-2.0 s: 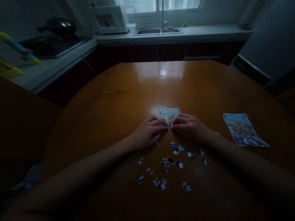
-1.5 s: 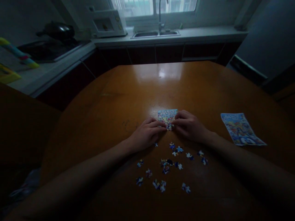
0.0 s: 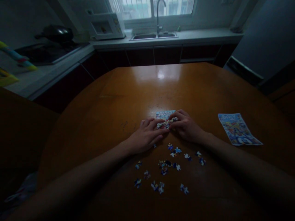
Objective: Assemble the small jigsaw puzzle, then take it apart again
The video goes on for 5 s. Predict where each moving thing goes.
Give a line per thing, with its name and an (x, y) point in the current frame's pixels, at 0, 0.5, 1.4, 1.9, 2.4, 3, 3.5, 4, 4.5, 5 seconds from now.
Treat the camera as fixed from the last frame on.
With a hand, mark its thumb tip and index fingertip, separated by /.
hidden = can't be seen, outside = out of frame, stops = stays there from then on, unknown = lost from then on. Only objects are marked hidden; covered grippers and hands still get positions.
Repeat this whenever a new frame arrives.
left hand: (161, 137)/(168, 131) (160, 133)/(166, 128) (153, 122)/(158, 119) (153, 123)/(157, 120) stops
right hand: (173, 127)/(170, 131) (176, 124)/(171, 128) (183, 116)/(178, 119) (183, 116)/(177, 119) (184, 117)/(178, 119) (183, 116)/(178, 119) (183, 117)/(178, 119) (184, 117)/(178, 119) (184, 117)/(178, 119) (182, 117)/(176, 116)

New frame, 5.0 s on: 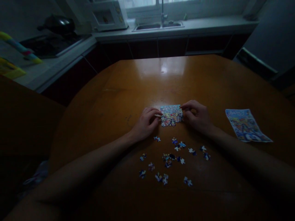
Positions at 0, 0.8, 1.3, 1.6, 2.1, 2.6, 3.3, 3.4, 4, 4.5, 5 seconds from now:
dark blue patterned jigsaw piece: (143, 157) (143, 157) (167, 131) (182, 115) (181, 119) (177, 122) stops
left hand: (158, 118)/(162, 116) (156, 115)/(161, 114) (156, 116)/(161, 114) (162, 122)/(167, 122) (165, 132)/(172, 126) stops
right hand: (187, 111)/(181, 110) (148, 153)/(145, 155) (155, 150)/(150, 155) (181, 116)/(181, 116) (181, 121)/(180, 117) (180, 124)/(179, 123) (178, 124)/(178, 123) (178, 124)/(178, 123) (183, 122)/(179, 123) (189, 116)/(183, 119) (183, 122)/(177, 124)

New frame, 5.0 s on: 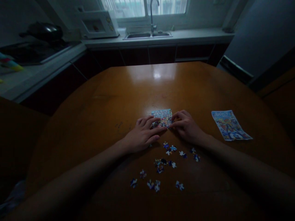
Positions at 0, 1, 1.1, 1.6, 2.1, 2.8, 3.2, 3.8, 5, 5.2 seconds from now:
left hand: (158, 136)/(165, 129) (150, 125)/(154, 122) (150, 126)/(154, 122) (153, 130)/(155, 122) (153, 129)/(155, 122) (155, 133)/(163, 129) (153, 128)/(160, 124) (151, 125)/(157, 124) (157, 172)/(157, 158) (158, 170)/(158, 159)
right hand: (174, 126)/(169, 129) (175, 122)/(170, 119) (175, 121)/(171, 118) (171, 127)/(168, 120) (179, 115)/(176, 114) (175, 126)/(169, 130) (183, 119)/(175, 122) (180, 121)/(174, 124) stops

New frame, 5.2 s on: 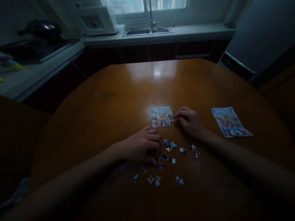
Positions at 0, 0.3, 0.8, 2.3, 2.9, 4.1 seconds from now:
dark multicolored jigsaw piece: (159, 158) (158, 156) (156, 155) (153, 146) (157, 128) (163, 133)
left hand: (158, 166)/(158, 155) (158, 161)/(158, 155) (156, 155)/(160, 153) (152, 147)/(155, 149) (159, 131)/(156, 128) (163, 137)/(163, 132)
right hand: (180, 117)/(175, 120) (184, 113)/(178, 114) (182, 111)/(178, 112) (183, 112)/(177, 113) (167, 132)/(163, 130) (167, 138)/(166, 139)

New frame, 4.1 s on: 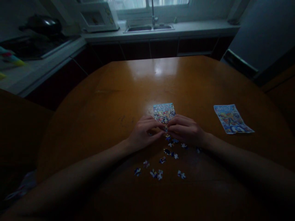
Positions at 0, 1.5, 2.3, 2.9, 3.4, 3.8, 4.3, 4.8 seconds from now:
dark multicolored jigsaw piece: (165, 129) (175, 120) stops
left hand: (165, 132)/(165, 128) (156, 123)/(161, 122) (158, 129)/(166, 123) (159, 129)/(167, 122) (156, 124)/(157, 116) (155, 124)/(156, 118) (153, 119)/(157, 117) (148, 121)/(157, 123)
right hand: (169, 134)/(168, 134) (180, 122)/(174, 124) (181, 117)/(175, 119) (179, 115)/(175, 114) (176, 123)/(172, 117) (177, 122)/(172, 117) (176, 121)/(172, 119) (175, 122)/(170, 122)

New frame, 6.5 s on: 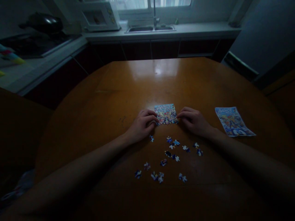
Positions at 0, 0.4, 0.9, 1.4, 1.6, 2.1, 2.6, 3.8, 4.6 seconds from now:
blue and white jigsaw piece: (183, 177) (183, 177) (183, 177) (175, 156) (173, 148) (167, 130) (166, 134) (159, 126) (159, 126)
left hand: (154, 123)/(159, 123) (154, 123)/(159, 124) (154, 123)/(159, 124) (154, 118)/(157, 120) (155, 121)/(158, 120) (164, 141)/(169, 133) (164, 138)/(164, 133) (158, 128)/(158, 129) (156, 128)/(157, 127)
right hand: (183, 119)/(177, 120) (182, 118)/(177, 121) (182, 175)/(184, 177) (185, 176)/(182, 180) (179, 168)/(179, 170) (168, 139)/(167, 130) (168, 137)/(171, 136) (180, 119)/(179, 120) (179, 119)/(179, 121)

